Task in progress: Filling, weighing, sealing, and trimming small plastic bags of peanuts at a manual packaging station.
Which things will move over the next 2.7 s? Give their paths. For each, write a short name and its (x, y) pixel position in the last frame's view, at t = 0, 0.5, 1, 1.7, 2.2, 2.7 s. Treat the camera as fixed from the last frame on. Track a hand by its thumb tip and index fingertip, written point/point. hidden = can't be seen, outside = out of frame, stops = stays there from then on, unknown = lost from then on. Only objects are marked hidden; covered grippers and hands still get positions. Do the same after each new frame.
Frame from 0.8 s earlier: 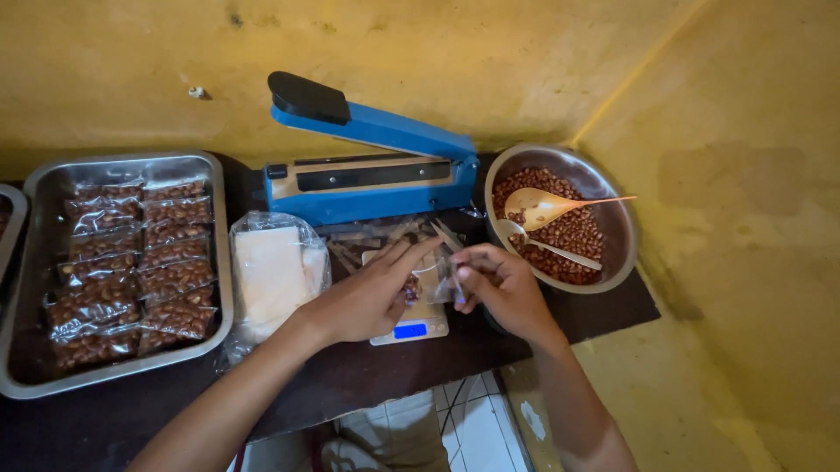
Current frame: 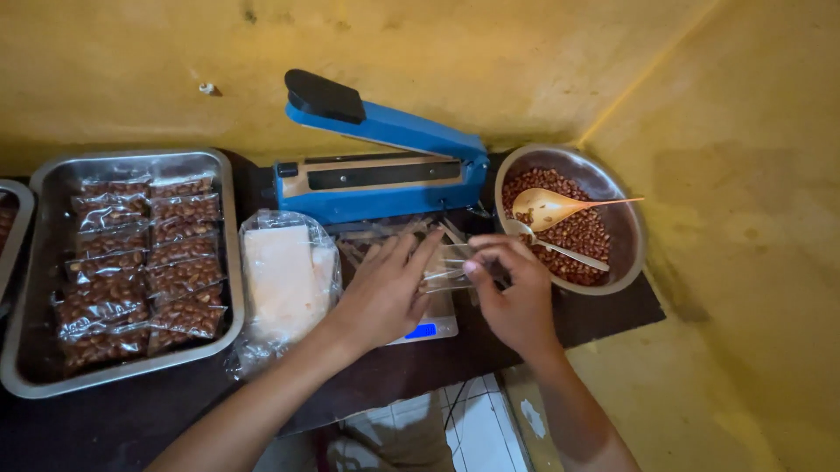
small metal spoon: (547, 245) (537, 239) (542, 241) (549, 244) (565, 252) (573, 251)
left hand: (430, 302)/(441, 229) (434, 304)/(443, 237) (450, 302)/(449, 235) (484, 301)/(485, 244) (476, 297)/(479, 243) (455, 298)/(460, 237)
right hand: (469, 261)/(471, 266) (556, 235)/(559, 233) (558, 243)/(554, 249) (573, 248)/(569, 249) (591, 256)/(588, 256) (595, 262)/(596, 254)

